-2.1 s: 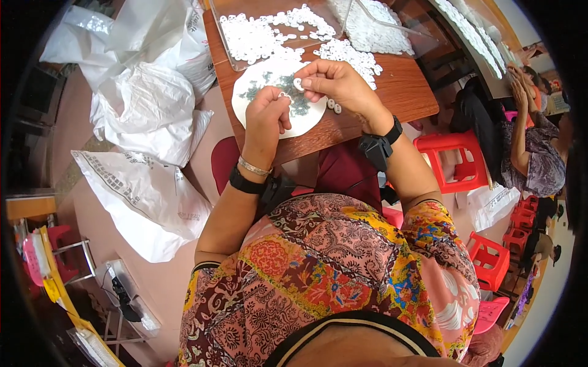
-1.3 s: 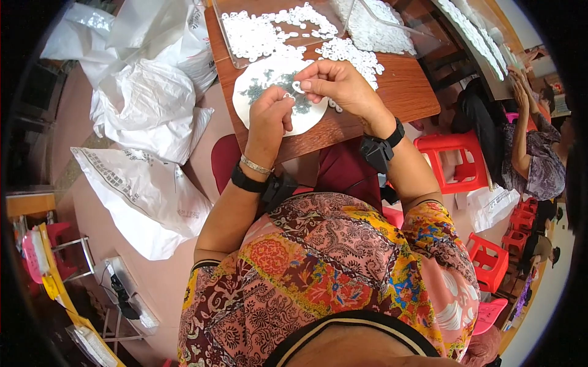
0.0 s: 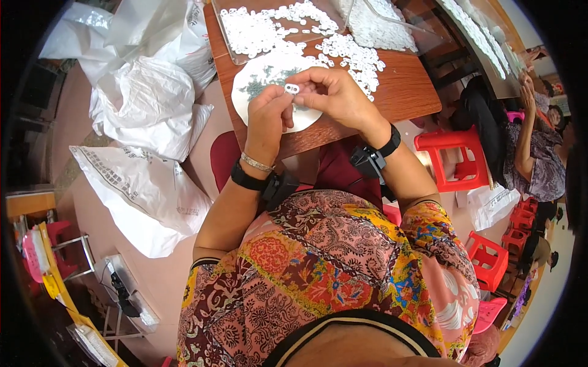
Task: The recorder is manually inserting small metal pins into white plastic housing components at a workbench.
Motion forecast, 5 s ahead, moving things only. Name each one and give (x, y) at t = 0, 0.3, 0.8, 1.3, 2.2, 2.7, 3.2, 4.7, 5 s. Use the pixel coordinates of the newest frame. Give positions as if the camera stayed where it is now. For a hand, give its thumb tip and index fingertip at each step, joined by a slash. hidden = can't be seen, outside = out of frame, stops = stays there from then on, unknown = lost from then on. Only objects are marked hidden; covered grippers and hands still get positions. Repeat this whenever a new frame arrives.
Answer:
white oval plastic housing: (291, 89) (294, 92) (293, 97) (290, 101) hidden hidden hidden hidden hidden
left hand: (287, 96)/(290, 103) (285, 94)/(293, 103) (282, 93)/(292, 105) (276, 94)/(290, 109) (239, 80)/(253, 84) (242, 81)/(254, 86) (248, 84)/(259, 89) (242, 79)/(250, 85) (239, 78)/(249, 84)
right hand: (296, 98)/(290, 86) (299, 103)/(291, 85) (294, 105)/(288, 87) (288, 106)/(285, 96) (313, 60)/(311, 57) (294, 88)/(292, 84) (331, 63)/(333, 60) (285, 81)/(282, 79) (282, 75)/(283, 75)

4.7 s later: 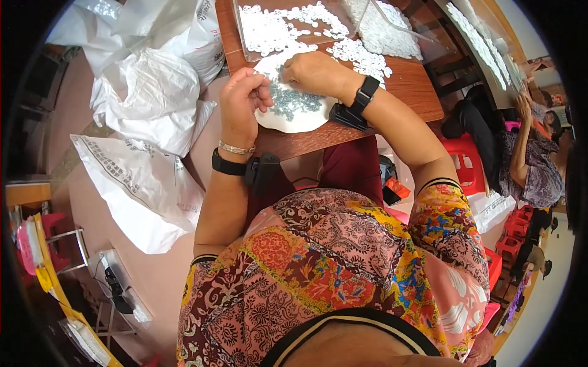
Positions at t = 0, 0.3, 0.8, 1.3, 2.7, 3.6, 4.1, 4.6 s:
small white plastic pin holder: hidden hidden hidden (290, 87) (302, 91) (306, 98) (295, 97) (294, 98)
left hand: (256, 76)/(263, 83) (253, 75)/(262, 82) (272, 80)/(280, 88) (291, 91)/(298, 101) (301, 94)/(307, 107) (304, 102)/(306, 118) (293, 98)/(297, 112) (291, 98)/(295, 114)
right hand: (294, 81)/(292, 79) (292, 76)/(292, 76) (295, 73)/(290, 68) (306, 86)/(300, 81) (306, 81)/(306, 88) (317, 83)/(317, 86) (358, 68)/(355, 64) (337, 55)/(337, 55)

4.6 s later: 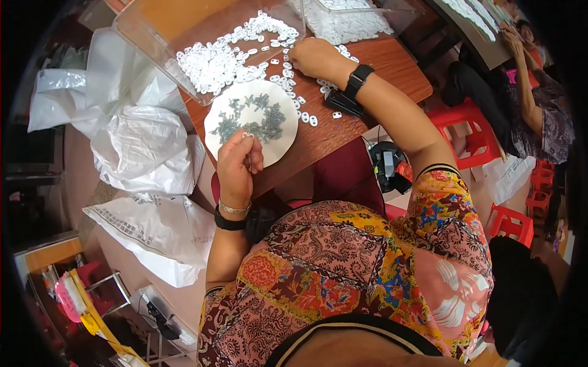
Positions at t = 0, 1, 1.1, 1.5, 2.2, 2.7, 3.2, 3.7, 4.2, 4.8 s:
small white plastic pin holder: (248, 135) (250, 125) (252, 127) (247, 127) (260, 126) (262, 128) (264, 128) (269, 130) (270, 132) hidden
white oval plastic housing: hidden (259, 118) (264, 110) (263, 131) (264, 113) (264, 114) (265, 119) (268, 123) (268, 126) (264, 126)
left hand: (246, 137)/(254, 150) (250, 129)/(266, 136) (251, 130)/(267, 138) (245, 131)/(260, 142) (260, 129)/(271, 142) (263, 131)/(273, 143) (265, 132)/(275, 145) (269, 133)/(279, 147) (271, 135)/(280, 148) (261, 131)/(276, 141)
right hand: (294, 61)/(296, 60) (268, 114)/(263, 111) (271, 110)/(266, 105) (270, 133)/(259, 125) (271, 110)/(263, 108) (271, 112)/(264, 108) (271, 116)/(266, 113) (275, 123)/(269, 118) (277, 124)/(268, 120) (273, 139)/(261, 120)

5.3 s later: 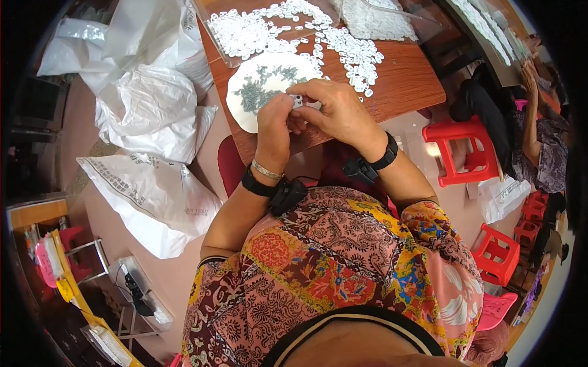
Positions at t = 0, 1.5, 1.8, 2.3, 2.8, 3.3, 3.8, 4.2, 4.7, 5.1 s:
white oval plastic housing: (297, 101) (291, 104) (303, 85) (328, 50) hidden hidden hidden hidden hidden hidden
left hand: (284, 96)/(299, 108) (277, 100)/(292, 113) (277, 103)/(289, 115) (270, 97)/(286, 100) (261, 94)/(274, 95) (247, 91)/(261, 94) (257, 90)/(270, 94) (250, 90)/(265, 92) (264, 93)/(278, 95) (278, 95)/(290, 101)
right hand: (300, 109)/(292, 91) (289, 112)/(289, 100) (290, 112)/(294, 103) (328, 54)/(338, 38) (449, 130)/(450, 115) (461, 170)/(463, 169) (494, 145)/(491, 148) (340, 74)/(336, 69) (332, 71)/(334, 70) (290, 92)/(291, 92)

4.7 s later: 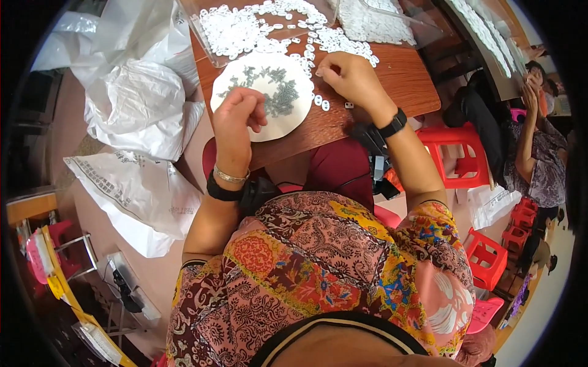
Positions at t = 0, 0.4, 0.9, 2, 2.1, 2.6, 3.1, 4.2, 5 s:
small white plastic pin holder: hidden (265, 97) hidden (252, 101) (262, 99) (256, 95) (257, 92) (271, 59) (281, 72)
left hand: (249, 97)/(264, 99) (263, 99)/(276, 106) (217, 101)/(224, 106) (252, 104)/(253, 108) (260, 102)/(258, 100) (253, 100)/(259, 106) (258, 97)/(260, 107) (273, 63)/(275, 71) (280, 77)/(281, 87)
right hand: (324, 74)/(326, 73) (276, 97)/(278, 97) (262, 98)/(262, 90) (269, 73)/(286, 85) (267, 76)/(284, 90) (262, 91)/(269, 98) (279, 81)/(283, 85) (304, 53)/(301, 52) (299, 67)/(294, 64)

